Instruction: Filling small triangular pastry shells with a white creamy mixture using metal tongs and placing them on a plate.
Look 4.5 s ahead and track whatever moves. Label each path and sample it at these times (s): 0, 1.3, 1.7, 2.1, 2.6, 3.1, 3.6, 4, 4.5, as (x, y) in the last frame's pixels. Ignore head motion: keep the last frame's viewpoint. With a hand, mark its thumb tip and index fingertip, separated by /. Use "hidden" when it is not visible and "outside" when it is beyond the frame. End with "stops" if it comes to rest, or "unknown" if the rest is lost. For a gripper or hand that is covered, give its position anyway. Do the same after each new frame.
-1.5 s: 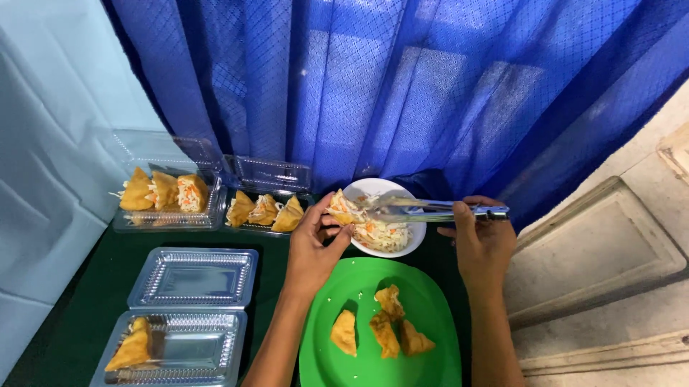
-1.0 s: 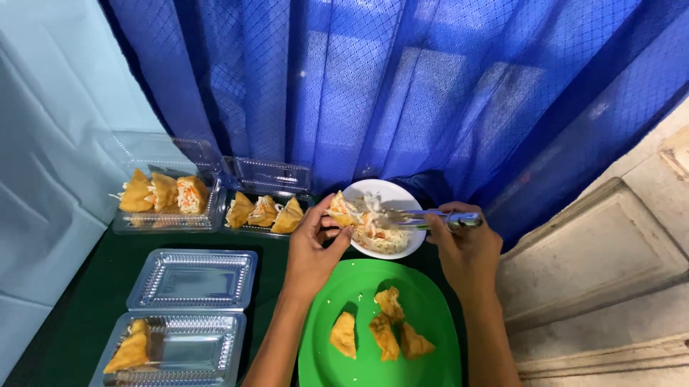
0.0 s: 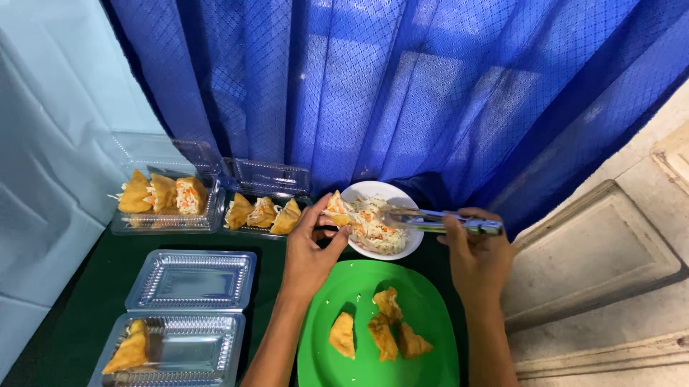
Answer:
metal tongs: (439, 221) (456, 220) (443, 219) (450, 218) (428, 228) (419, 227) (438, 220) stops
triangular fried pastry shell: (338, 212) (347, 217) (351, 219) (347, 217) (342, 214) stops
left hand: (349, 232)/(331, 198) (355, 240)/(339, 204) (359, 247)/(343, 210) (356, 243)/(339, 206) (348, 238)/(331, 204) stops
right hand: (449, 218)/(461, 215) (501, 212)/(495, 220) (492, 217)/(484, 220) (493, 213)/(484, 220) (439, 218)/(447, 220) (419, 223)/(433, 220) (449, 213)/(462, 214) (468, 209)/(469, 213) (461, 215)/(466, 216)

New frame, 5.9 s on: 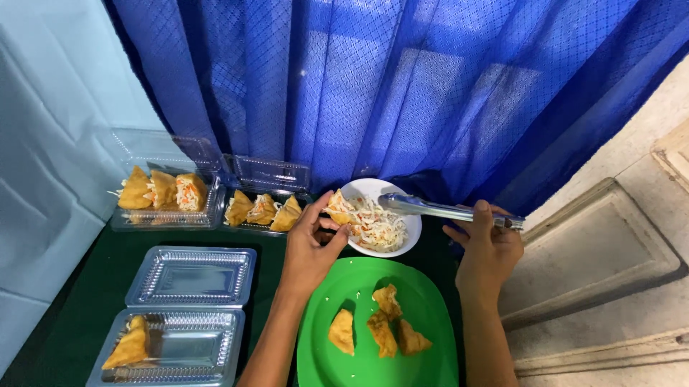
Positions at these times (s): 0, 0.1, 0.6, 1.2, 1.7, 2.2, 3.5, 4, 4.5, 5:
metal tongs: (450, 212) (452, 212) (460, 217) (441, 224) (451, 214) (434, 217) (437, 223) (439, 225) (442, 221) (437, 226)
triangular fried pastry shell: (339, 209) (338, 207) (339, 208) (340, 207) (350, 213) (346, 210) (349, 226) (349, 227) (351, 226) (352, 232)
left hand: (347, 232)/(332, 196) (345, 232)/(330, 196) (345, 231)/(331, 196) (346, 231)/(330, 195) (356, 237)/(341, 197) (361, 238)/(341, 196) (362, 241)/(353, 207) (362, 243)/(353, 207) (361, 242)/(353, 203) (363, 245)/(361, 209)
right hand: (488, 203)/(483, 212) (489, 202)/(485, 210) (492, 206)/(491, 212) (448, 213)/(456, 217) (501, 209)/(491, 220) (478, 211)/(470, 218) (485, 212)/(475, 218) (484, 214)/(477, 219) (496, 213)/(485, 217) (481, 214)/(474, 219)

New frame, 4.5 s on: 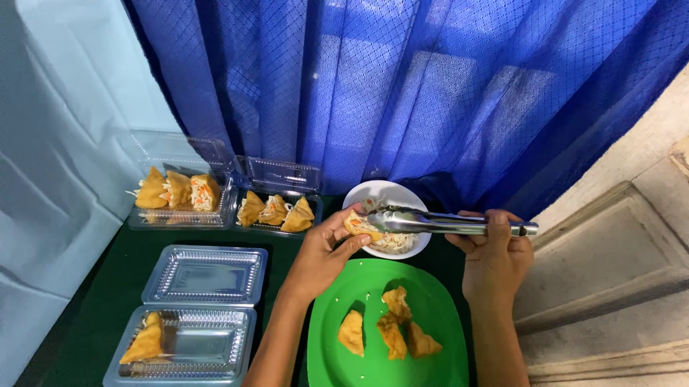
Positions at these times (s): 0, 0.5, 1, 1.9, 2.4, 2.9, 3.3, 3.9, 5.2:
metal tongs: (452, 224) (447, 228) (459, 221) (460, 226) (449, 226) (449, 227) (454, 222) (431, 221) (422, 219)
triangular fried pastry shell: (361, 227) (362, 233) (360, 227) (359, 227) (363, 232) (364, 232) (364, 228) (358, 229) (384, 242)
left hand: (371, 242)/(363, 204) (373, 246)/(371, 209) (366, 242)/(361, 208) (369, 240)/(363, 206) (373, 246)/(365, 209) (373, 246)/(369, 212) (373, 245)/(366, 208) (371, 242)/(357, 207) (395, 261)/(392, 223)
right hand: (506, 216)/(496, 220) (491, 216)/(484, 221) (512, 217)/(502, 220) (512, 217)/(503, 221) (499, 215)/(490, 221) (494, 215)/(488, 221) (512, 215)/(497, 220) (452, 215)/(469, 214) (405, 245)/(405, 231)

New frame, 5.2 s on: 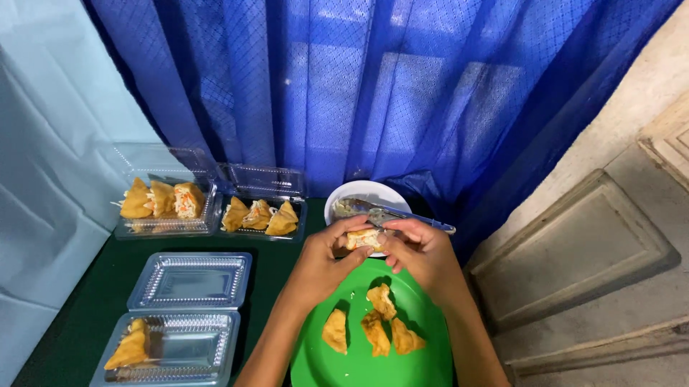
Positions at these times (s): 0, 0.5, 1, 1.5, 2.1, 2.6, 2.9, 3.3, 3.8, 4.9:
triangular fried pastry shell: (363, 240) (372, 241) (371, 246) (375, 245) (375, 246) (375, 244) (377, 248) (378, 244) (382, 240) (361, 235)
left hand: (372, 256)/(368, 220) (367, 248)/(368, 229) (370, 252)/(372, 239) (373, 252)/(370, 232) (366, 231)/(366, 235) (364, 245)/(364, 231) (367, 245)/(367, 236) (365, 245)/(365, 230) (370, 228)/(358, 217) (370, 254)/(366, 233)
right hand: (383, 242)/(385, 228) (387, 243)/(388, 230) (384, 247)/(383, 235) (384, 247)/(387, 240) (388, 243)/(391, 237) (389, 241)/(387, 234) (383, 248)/(389, 242) (390, 239)/(392, 236) (398, 231)/(399, 230) (371, 248)/(368, 236)

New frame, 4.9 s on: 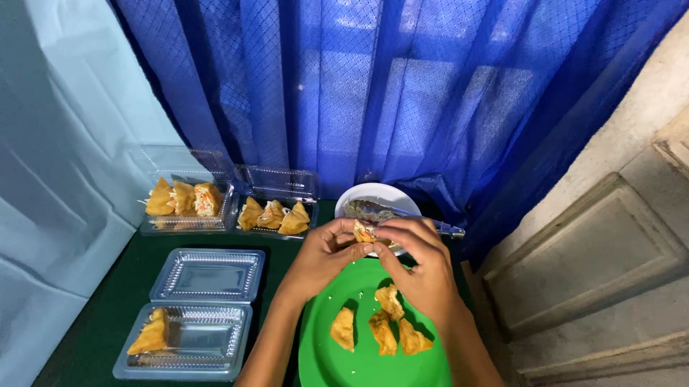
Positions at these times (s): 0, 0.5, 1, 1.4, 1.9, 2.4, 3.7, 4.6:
metal tongs: (407, 217) (407, 217) (407, 217) (407, 217) (407, 217) (407, 217) (403, 220) (442, 215)
triangular fried pastry shell: (366, 233) (356, 236) (359, 239) (353, 235) (356, 235) (348, 227) (330, 222) (330, 221)
left hand: (374, 252)/(371, 231) (360, 255)/(365, 240) (357, 256)/(366, 237) (356, 251)/(364, 235) (353, 246)/(360, 226) (346, 234)/(351, 217) (327, 226)/(318, 200) (326, 227)/(314, 197)
right hand: (375, 245)/(372, 233) (366, 251)/(363, 237) (367, 244)/(368, 232) (361, 251)/(355, 237) (378, 241)/(366, 224) (417, 222)/(416, 206) (388, 226)/(405, 212) (432, 213)/(450, 208)

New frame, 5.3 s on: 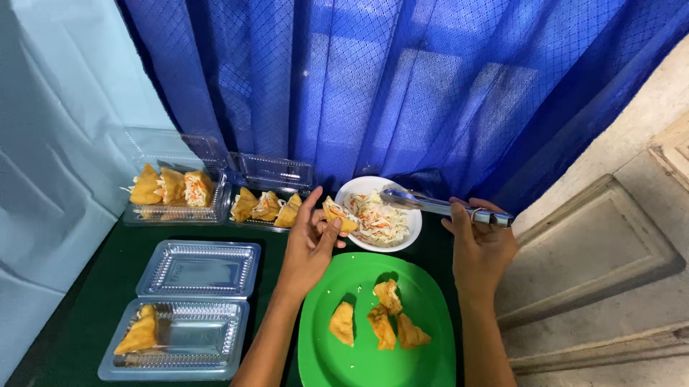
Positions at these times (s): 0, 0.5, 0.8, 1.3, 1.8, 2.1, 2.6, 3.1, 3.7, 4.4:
metal tongs: (447, 209) (445, 208) (453, 207) (454, 209) (455, 206) (429, 210) (439, 208) (426, 216) (425, 215) (431, 219)
right hand: (456, 205)/(469, 202) (448, 206)/(465, 202) (460, 205)/(473, 201) (464, 204)/(476, 204) (484, 203)/(488, 205) (462, 206)/(464, 208) (474, 206)/(476, 205) (454, 211)/(459, 209) (457, 210)/(460, 208) (441, 210)/(452, 208)

